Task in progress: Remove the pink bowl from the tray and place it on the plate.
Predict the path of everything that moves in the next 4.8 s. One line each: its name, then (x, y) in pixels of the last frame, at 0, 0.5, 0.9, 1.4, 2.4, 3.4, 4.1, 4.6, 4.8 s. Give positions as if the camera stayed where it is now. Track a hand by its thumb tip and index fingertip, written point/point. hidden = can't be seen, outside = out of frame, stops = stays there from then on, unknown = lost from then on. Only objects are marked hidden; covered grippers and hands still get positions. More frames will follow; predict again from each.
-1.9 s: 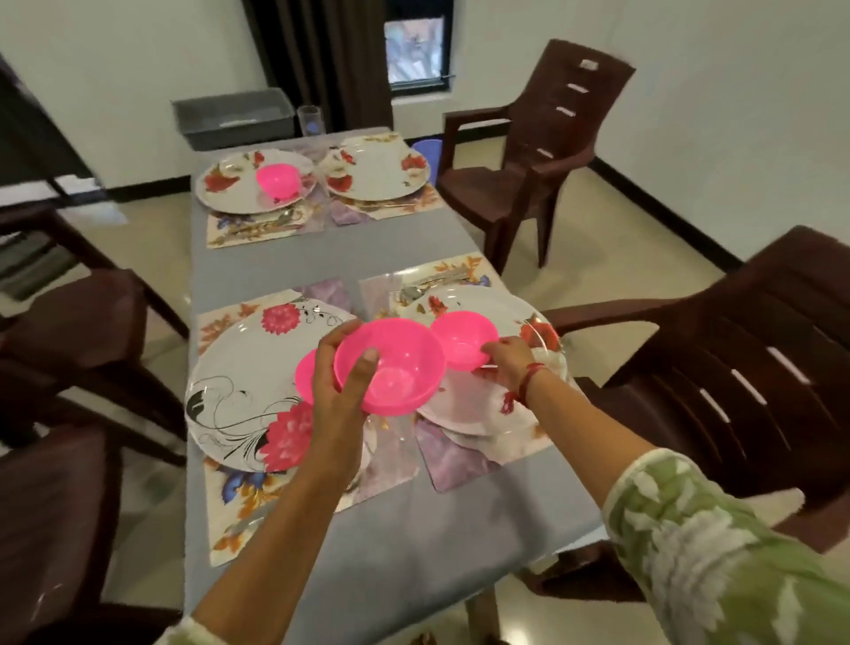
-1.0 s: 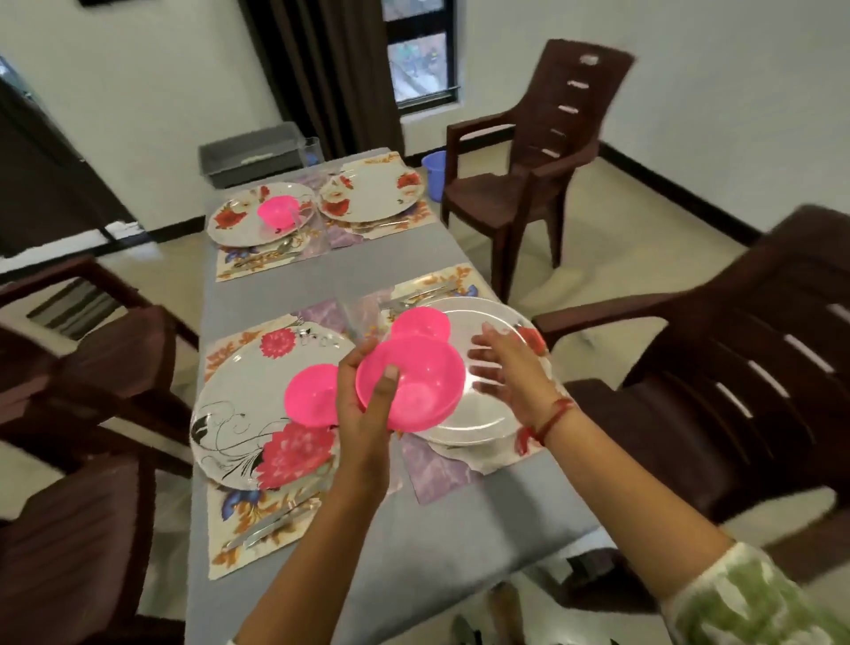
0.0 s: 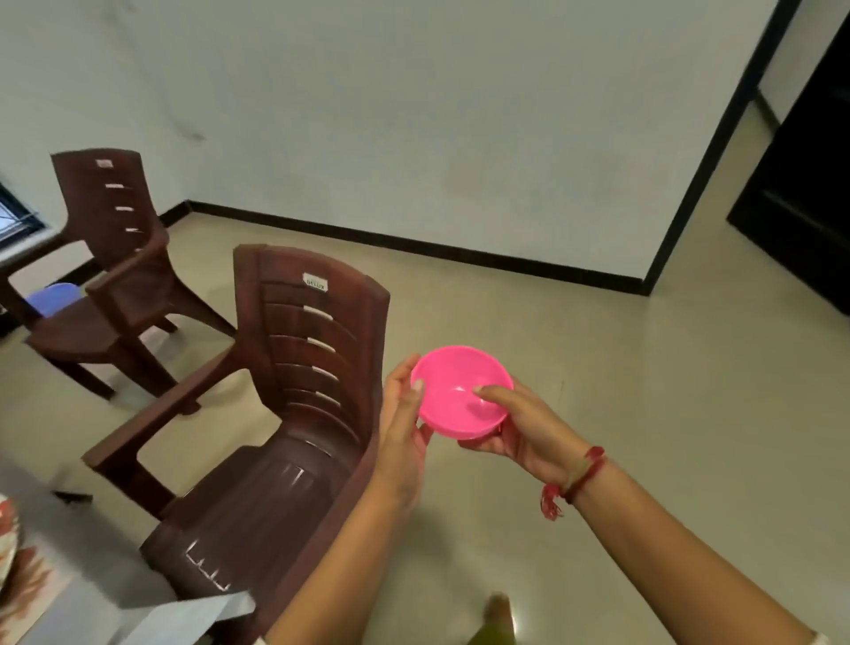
pink plastic bowl: (461, 391) (434, 184) (367, 163) (254, 173) outside outside outside outside outside
left hand: (432, 381)/(426, 357) (429, 167)/(407, 172) (360, 157)/(352, 158) (248, 170)/(240, 183) outside outside outside outside outside
right hand: (469, 396)/(466, 370) (439, 181)/(433, 176) (371, 148)/(364, 149) (257, 155)/(250, 163) outside outside outside outside outside

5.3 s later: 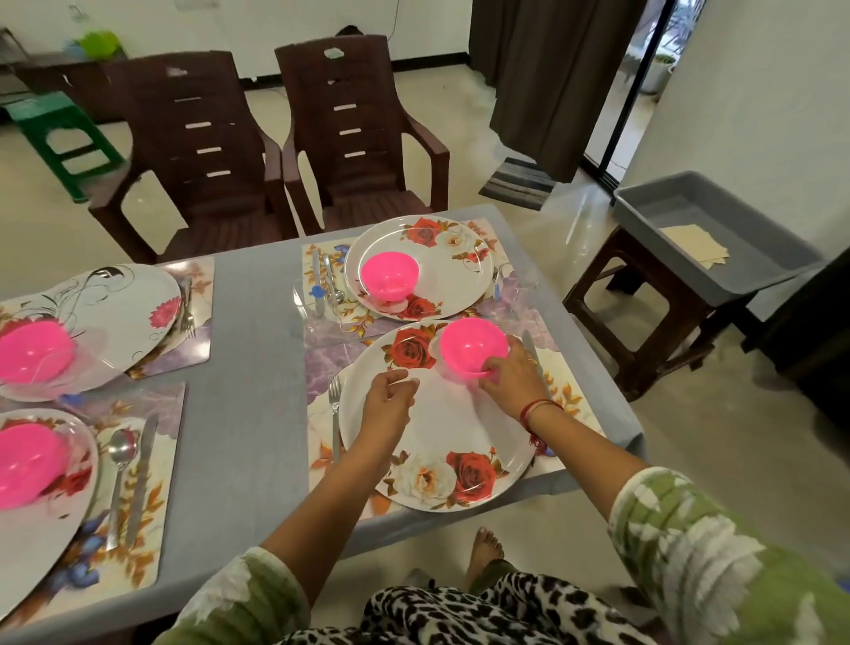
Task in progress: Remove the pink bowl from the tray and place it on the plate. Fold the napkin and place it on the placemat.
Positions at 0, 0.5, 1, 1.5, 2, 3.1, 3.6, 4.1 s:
left hand: (413, 377)/(407, 369) (401, 375)/(397, 369) (372, 375)/(357, 364) (395, 378)/(396, 369) (504, 352)/(508, 340) (629, 252)/(616, 243) (640, 268)/(630, 261) (775, 188)/(768, 177)
right hand: (482, 376)/(480, 373) (478, 376)/(477, 371) (487, 386)/(495, 352) (534, 406)/(532, 380) (600, 345)/(603, 317) (650, 237)/(648, 218) (661, 253)/(648, 235) (843, 173)/outside

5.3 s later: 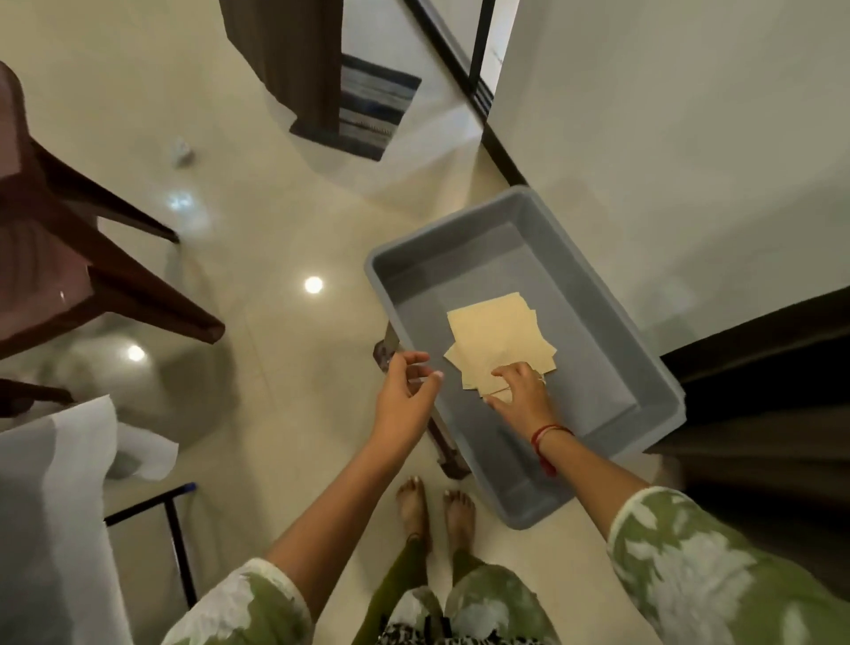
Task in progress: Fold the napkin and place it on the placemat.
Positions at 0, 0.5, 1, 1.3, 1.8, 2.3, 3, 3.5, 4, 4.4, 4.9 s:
beige paper napkin: (497, 338) (498, 335) (509, 334) (550, 334) (581, 324) (565, 338) (440, 285) (426, 328) (428, 358) (404, 384) (342, 399)
left hand: (435, 367)/(429, 353) (437, 376)/(432, 363) (462, 358)/(456, 346) (509, 320)/(471, 291) (508, 301)/(452, 244) (611, 275)/(579, 253) (389, 309)/(466, 293) (392, 307)/(442, 296) (391, 340)/(404, 309) (343, 377)/(393, 363) (266, 477)/(270, 441)
right hand: (487, 396)/(494, 373) (491, 376)/(495, 379) (568, 316)/(561, 318) (648, 267)/(635, 268) (685, 252)/(681, 226) (628, 228)/(604, 187) (443, 426)/(427, 393) (453, 379)/(436, 355) (461, 291)/(419, 323) (471, 375)/(406, 334) (374, 344)/(390, 364)

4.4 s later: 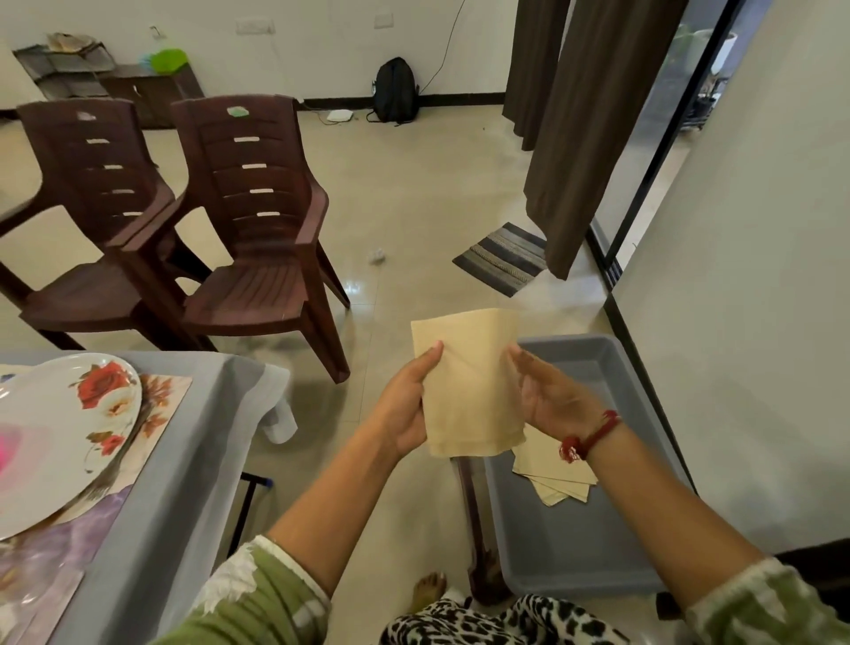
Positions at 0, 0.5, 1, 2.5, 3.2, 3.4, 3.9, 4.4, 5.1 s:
beige paper napkin: (469, 382) (431, 386) (363, 432) outside outside outside outside outside outside
left hand: (445, 347)/(468, 354) (388, 389)/(393, 380) (333, 434)/(332, 424) outside outside outside outside outside outside
right hand: (499, 351)/(479, 351) (462, 345)/(466, 370) (395, 429)/(392, 420) outside outside outside outside outside outside

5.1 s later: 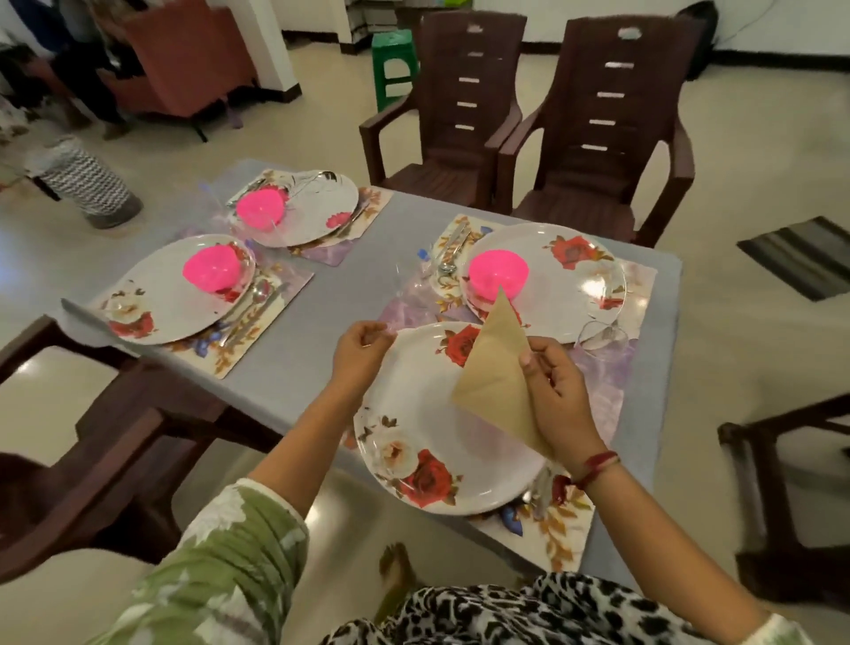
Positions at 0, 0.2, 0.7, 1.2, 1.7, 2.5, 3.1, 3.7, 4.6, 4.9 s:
beige paper napkin: (502, 376) (467, 358) (450, 370) (538, 401) (540, 418) (581, 426) (597, 430) (595, 426) (601, 418) (591, 417)
floral placemat: (471, 428) (471, 428) (470, 424) (469, 427) (470, 428) (427, 414) (426, 411) (409, 398) stops
left hand: (391, 332)/(386, 325) (362, 334)/(357, 325) (366, 330)/(367, 311) (384, 323)/(379, 314) (381, 314)/(382, 318) (343, 305)/(349, 300) (332, 306)/(337, 302) (391, 267)/(395, 252) (404, 301)/(410, 288) (405, 303)/(413, 290)
right hand: (523, 351)/(511, 346) (486, 341)/(478, 331) (461, 353)/(452, 343) (556, 389)/(545, 376) (554, 406)/(541, 393) (596, 420)/(589, 409) (612, 425)/(611, 418) (600, 430)/(629, 420) (575, 422)/(603, 405) (578, 412)/(612, 395)

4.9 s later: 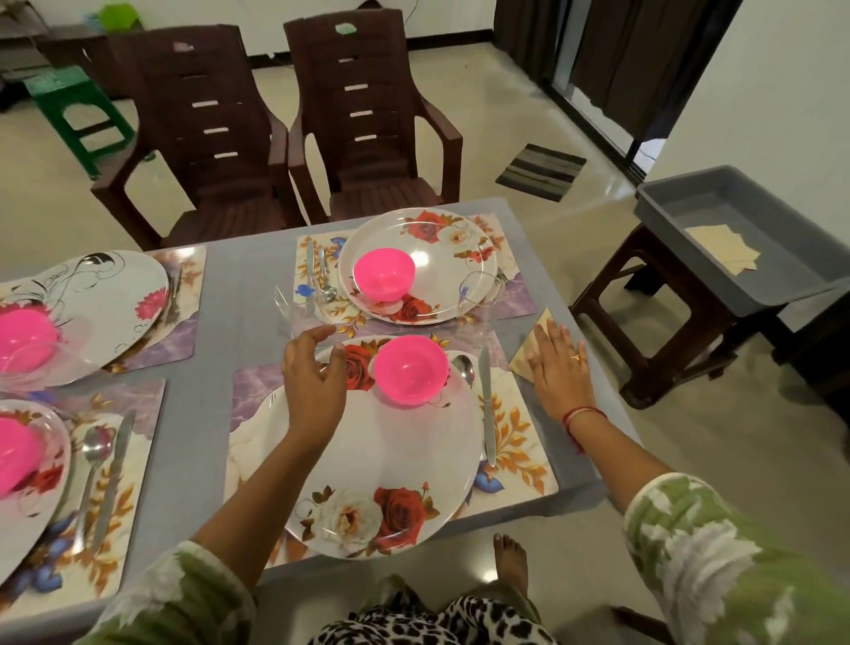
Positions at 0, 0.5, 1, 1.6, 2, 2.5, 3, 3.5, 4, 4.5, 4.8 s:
stack of beige paper napkins: (722, 249) (722, 249) (722, 249) (722, 249) (722, 249) (722, 249) (722, 249) (723, 241) (717, 249) (751, 191) (740, 141)
left hand: (335, 344)/(335, 327) (475, 334)/(473, 308) (743, 300)/(746, 274) (754, 225)/(749, 209) (735, 216)/(723, 211) (723, 231)/(718, 222) (728, 229)/(722, 224) (731, 233)/(726, 230) (737, 236)/(732, 233) (758, 187)/(734, 203) (743, 135)/(724, 153)
right hand: (531, 350)/(542, 322) (572, 374)/(560, 361) (802, 318)/(782, 307) (799, 234)/(788, 229) (766, 239)/(760, 236) (706, 261)/(706, 257) (715, 249)/(725, 240) (719, 248)/(721, 253) (722, 276)/(711, 256) (770, 193)/(755, 192) (745, 154)/(721, 148)

